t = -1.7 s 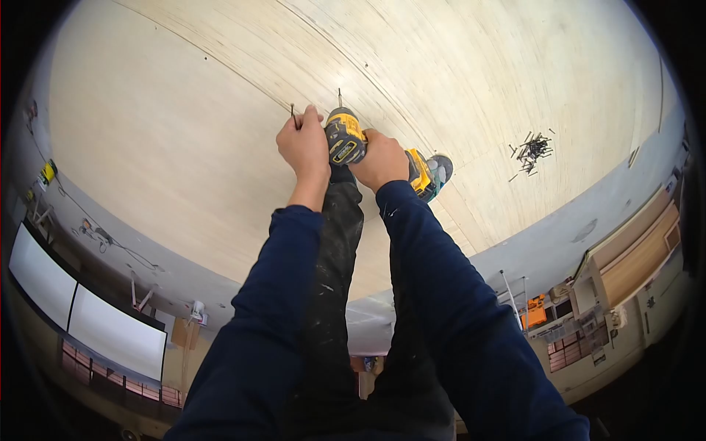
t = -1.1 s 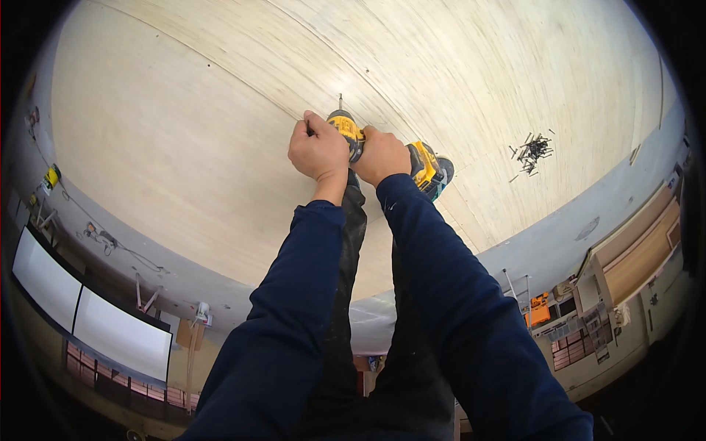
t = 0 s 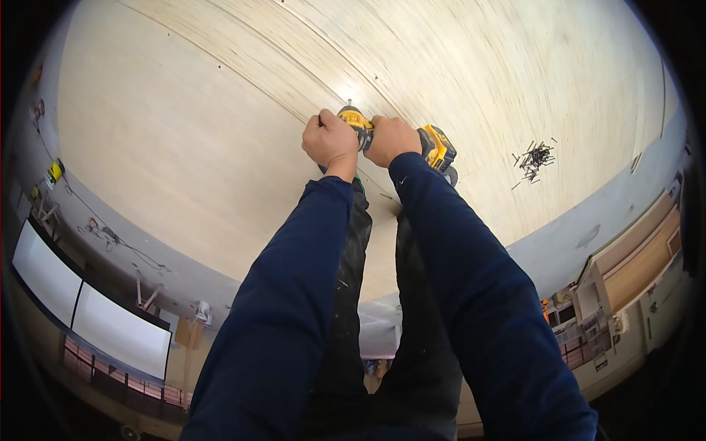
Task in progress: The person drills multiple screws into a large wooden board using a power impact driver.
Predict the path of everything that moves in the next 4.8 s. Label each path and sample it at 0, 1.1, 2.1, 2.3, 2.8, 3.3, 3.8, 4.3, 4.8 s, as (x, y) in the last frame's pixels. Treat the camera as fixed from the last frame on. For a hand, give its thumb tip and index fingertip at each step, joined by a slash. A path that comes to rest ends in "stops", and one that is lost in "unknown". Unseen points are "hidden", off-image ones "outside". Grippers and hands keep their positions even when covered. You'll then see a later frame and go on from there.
yellow and black impact driver: (357, 129) (352, 120) (339, 119) (334, 119) (333, 123) (336, 120) (353, 118) (356, 106) (360, 103)
black wood screw: hidden hidden hidden (344, 88) (343, 92) (369, 93) (374, 92) (373, 88) hidden
left hand: (322, 113)/(331, 123) (329, 88)/(323, 102) (339, 80)/(328, 85) (346, 86)/(337, 93) (345, 89)/(341, 100) (346, 86)/(335, 91) (369, 85)/(350, 99) (361, 74)/(347, 85) (359, 70)/(348, 82)
right hand: (369, 146)/(377, 134) (361, 137)/(366, 129) (349, 140)/(354, 136) (342, 140)/(347, 136) (333, 145)/(355, 124) (338, 138)/(350, 131) (342, 138)/(352, 134) (356, 126)/(359, 124) (365, 121)/(365, 121)

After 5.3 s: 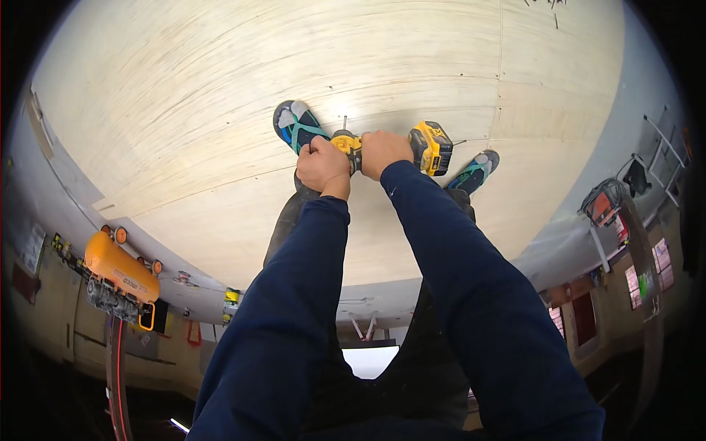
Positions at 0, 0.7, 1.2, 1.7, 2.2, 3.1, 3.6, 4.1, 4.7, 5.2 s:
yellow and black impact driver: (350, 151) (361, 155) (445, 202) (441, 207) (462, 249) (517, 198) (521, 218) (525, 261) (529, 270) (527, 240)
handful of black screws: hidden hidden (349, 163) (362, 158) (407, 174) (498, 215) (460, 228) (488, 226) (521, 224) hidden
single black screw: (460, 142) (460, 142) (460, 142) (460, 142) (465, 140) hidden hidden hidden hidden (475, 140)
black wood screw: hidden hidden hidden hidden hidden hidden hidden hidden (539, 193) (523, 159)
left hand: (311, 142)/(319, 152) (324, 130)/(335, 143) (355, 167)/(360, 171) (358, 155)/(363, 162) (463, 147)/(453, 145) (501, 218)/(495, 227) (468, 228)/(467, 232) (500, 225)/(506, 228) (539, 187)/(542, 196) (522, 157)/(523, 167)
right hand: (371, 155)/(371, 151) (385, 156)/(384, 150) (454, 211)/(453, 200) (456, 215)/(454, 203) (478, 249)/(479, 242) (510, 214)/(511, 207) (502, 230)/(505, 225) (521, 259)/(539, 241) (524, 273)/(541, 254) (522, 247)/(533, 231)

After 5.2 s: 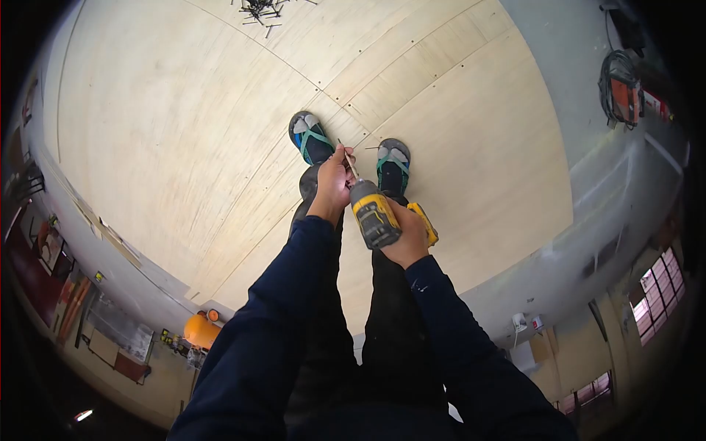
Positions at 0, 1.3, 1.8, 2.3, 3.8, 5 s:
yellow and black impact driver: (375, 215) (339, 146) (340, 139) (336, 136) (328, 118) (407, 153)
handful of black screws: hidden (328, 119) (326, 114) (323, 111) hidden (346, 145)
black wood screw: (341, 144) (338, 116) (335, 110) (332, 108) (326, 94) hidden
left hand: (339, 144)/(349, 151) (339, 113)/(346, 119) (336, 116)/(341, 116) (334, 122)/(337, 114) (302, 106)/(308, 116) (363, 141)/(361, 150)
right hand: (373, 226)/(380, 202) (342, 158)/(350, 148) (343, 152)/(351, 143) (339, 148)/(348, 141) (340, 138)/(347, 126) (410, 166)/(414, 151)

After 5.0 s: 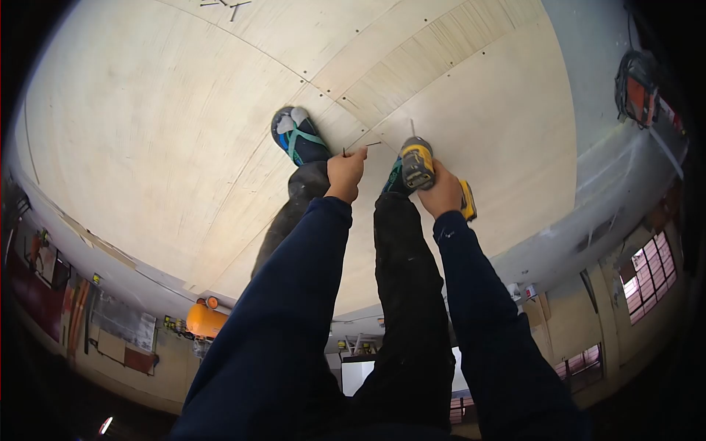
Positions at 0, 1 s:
yellow and black impact driver: (418, 164) (424, 302)
handful of black screws: (344, 152) (376, 261)
left hand: (364, 147)/(362, 157) (357, 225)/(368, 234)
right hand: (422, 180)/(427, 161) (425, 308)/(426, 286)

